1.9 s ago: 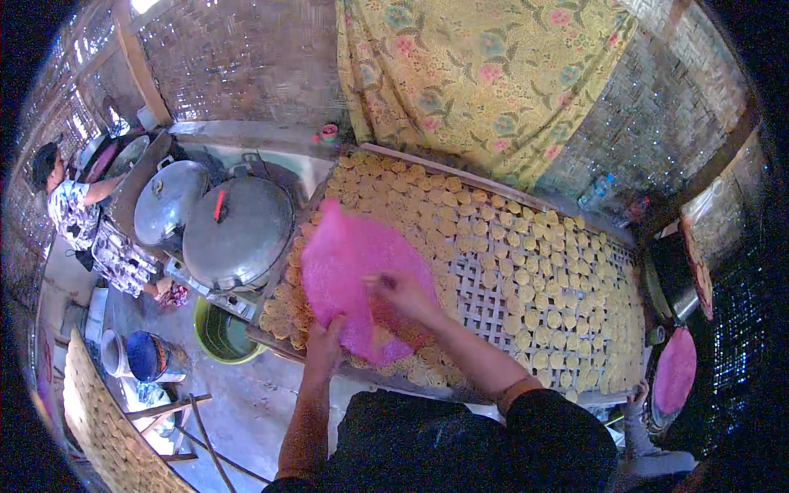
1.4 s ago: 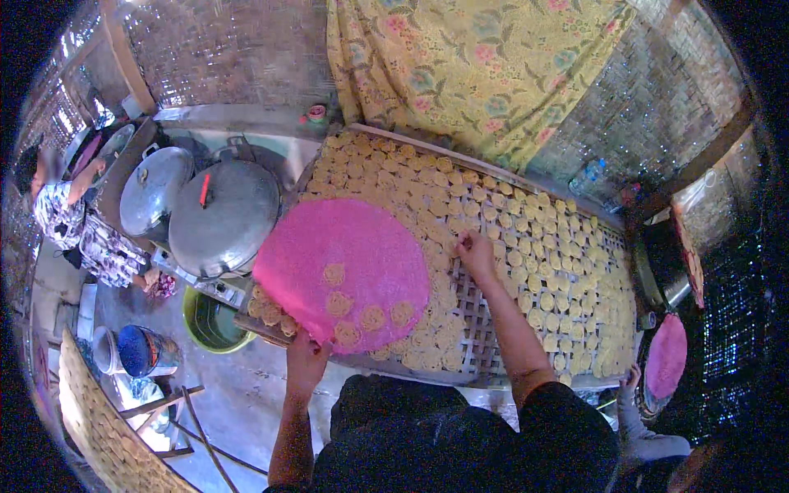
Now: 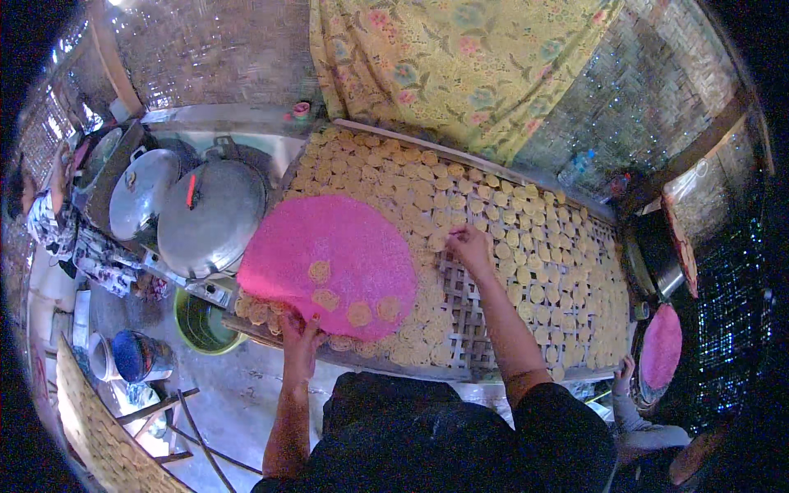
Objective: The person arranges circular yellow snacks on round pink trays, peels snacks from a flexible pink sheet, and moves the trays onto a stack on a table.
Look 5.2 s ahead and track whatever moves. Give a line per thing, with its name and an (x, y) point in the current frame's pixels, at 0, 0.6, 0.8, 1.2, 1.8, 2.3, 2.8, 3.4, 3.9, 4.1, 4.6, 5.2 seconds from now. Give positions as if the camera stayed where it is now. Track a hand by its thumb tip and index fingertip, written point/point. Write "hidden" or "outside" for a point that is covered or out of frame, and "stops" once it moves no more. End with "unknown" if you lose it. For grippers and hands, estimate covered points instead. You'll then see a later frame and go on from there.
flexible round pink sheet: (328, 265) (327, 265) (324, 270) (322, 267) (321, 268) (330, 284) (323, 290) (328, 261) (333, 274) (339, 272) (346, 278) (347, 267)
round yellow snack: (325, 299) (352, 269) (447, 245) (449, 257) (448, 261) hidden hidden hidden hidden hidden hidden hidden
round yellow snack: (359, 314) (367, 311) (349, 318) (346, 316) (347, 317) (408, 288) (453, 283) hidden hidden hidden hidden hidden
round yellow snack: (319, 271) (329, 256) (319, 270) (313, 272) (311, 273) (326, 286) (319, 294) (467, 252) (471, 270) hidden hidden hidden
round yellow snack: (388, 308) (382, 315) (380, 317) (378, 316) (378, 316) (400, 322) (378, 340) (346, 338) (341, 335) (405, 309) (483, 281) hidden
left hand: (314, 318)/(303, 303) (319, 315)/(320, 304) (312, 328)/(310, 316) (333, 335)/(326, 326) (337, 334)/(327, 323) (350, 347)/(340, 330) (309, 340)/(299, 323) (301, 314)/(301, 298) (330, 350)/(322, 343) (341, 344)/(342, 336) (322, 338)/(320, 322) (354, 314)/(355, 306)
right hand: (448, 238)/(451, 235) (364, 273)/(363, 267) (447, 247)/(448, 241) (453, 265)/(458, 260) (458, 262)/(460, 259) (420, 286)/(418, 280) (453, 279)/(462, 267) (470, 252)/(471, 250) (475, 266)/(483, 262) (403, 311)/(407, 298) (485, 281)/(488, 275) (410, 323)/(406, 290)

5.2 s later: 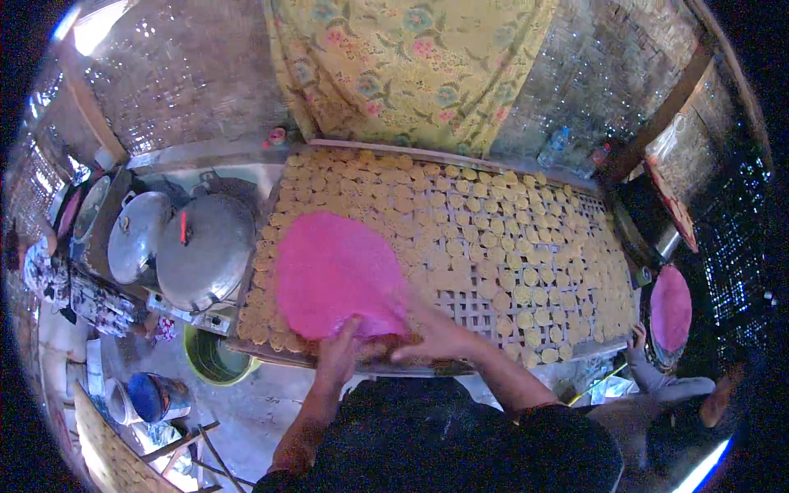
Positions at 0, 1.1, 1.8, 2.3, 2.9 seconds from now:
flexible round pink sheet: (338, 276) (360, 298) (435, 322) (627, 287) (688, 298)
left hand: (351, 319)/(351, 313) (301, 325)/(295, 307) (294, 317)/(299, 294) (298, 306)/(302, 291) (380, 303)/(368, 290)
right hand: (405, 321)/(396, 290) (420, 339)/(403, 317) (465, 257)/(461, 239) (668, 278)/(668, 278) (655, 297)/(658, 297)

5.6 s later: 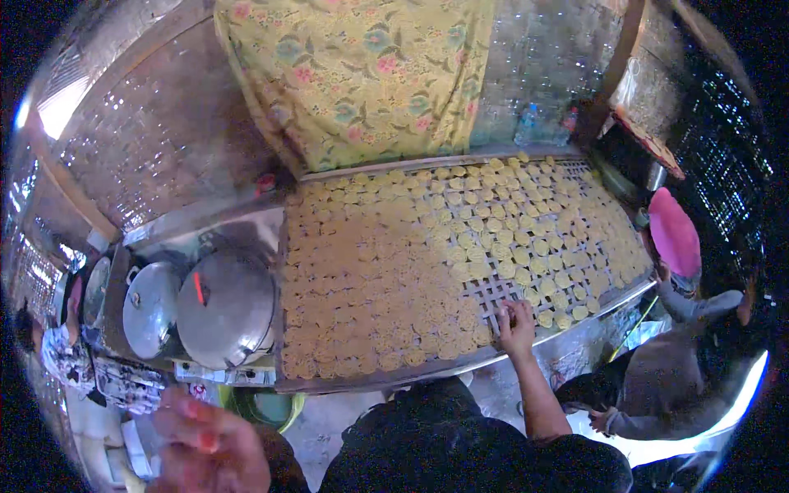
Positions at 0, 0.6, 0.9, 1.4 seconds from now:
left hand: outside (279, 343)/(267, 333) (279, 344)/(271, 333) (301, 340)/(262, 315)
right hand: (504, 310)/(505, 305) (504, 309)/(505, 307) (503, 310)/(504, 308) (494, 311)/(498, 286)

